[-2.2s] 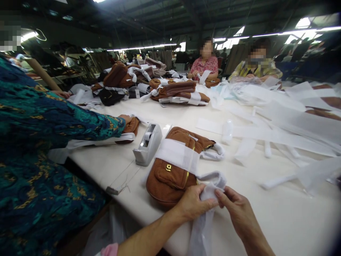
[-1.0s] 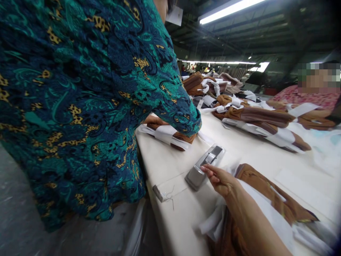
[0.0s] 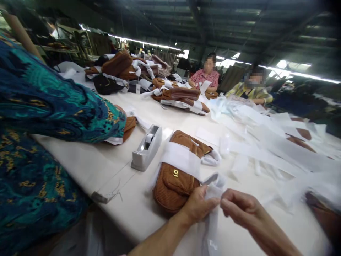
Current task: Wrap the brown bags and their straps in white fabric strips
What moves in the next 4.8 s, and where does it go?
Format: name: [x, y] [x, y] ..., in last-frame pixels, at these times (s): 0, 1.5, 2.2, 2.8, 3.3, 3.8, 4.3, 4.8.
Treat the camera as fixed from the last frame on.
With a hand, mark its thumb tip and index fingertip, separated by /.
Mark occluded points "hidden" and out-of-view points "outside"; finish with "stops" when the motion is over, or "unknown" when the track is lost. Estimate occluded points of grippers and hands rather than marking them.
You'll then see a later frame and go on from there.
white fabric strip: hidden [218, 220] [222, 214] [217, 215] [219, 221] [215, 224] [212, 223] [208, 222]
right hand: [216, 203]/[222, 216] [232, 199]/[234, 197] [237, 213]/[228, 200] [223, 206]/[219, 201] [225, 190]/[218, 190] [227, 210]/[222, 196] [220, 206]/[220, 197] [227, 209]/[218, 200]

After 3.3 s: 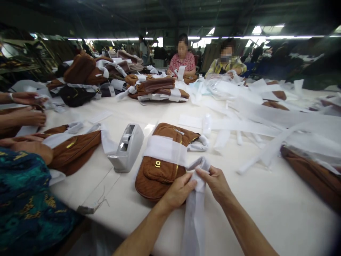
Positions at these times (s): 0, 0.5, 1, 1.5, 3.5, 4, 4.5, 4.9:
white fabric strip: [196, 199] [193, 202] [192, 202] [188, 202] hidden [187, 211] [191, 205] [193, 208]
right hand: [198, 170]/[196, 171] [202, 187]/[200, 175] [198, 185]/[201, 177] [203, 186]/[199, 180] [111, 169]/[110, 175] [186, 192]/[194, 203] [201, 192]/[209, 202] [199, 188]/[208, 196]

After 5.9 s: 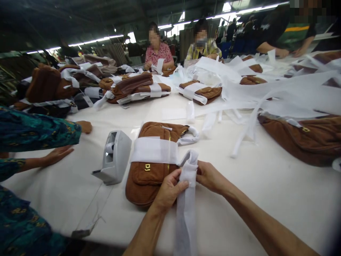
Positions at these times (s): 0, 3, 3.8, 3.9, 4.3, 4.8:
brown bag with white band: [155, 161] [177, 204] [178, 196] [183, 192] [188, 192] [203, 196]
left hand: [188, 183]/[189, 170] [149, 190]/[148, 169] [161, 167]/[155, 153] [161, 168]/[157, 157] [156, 173]/[154, 164] [157, 145]/[153, 140]
right hand: [191, 175]/[191, 173] [181, 174]/[180, 148] unknown

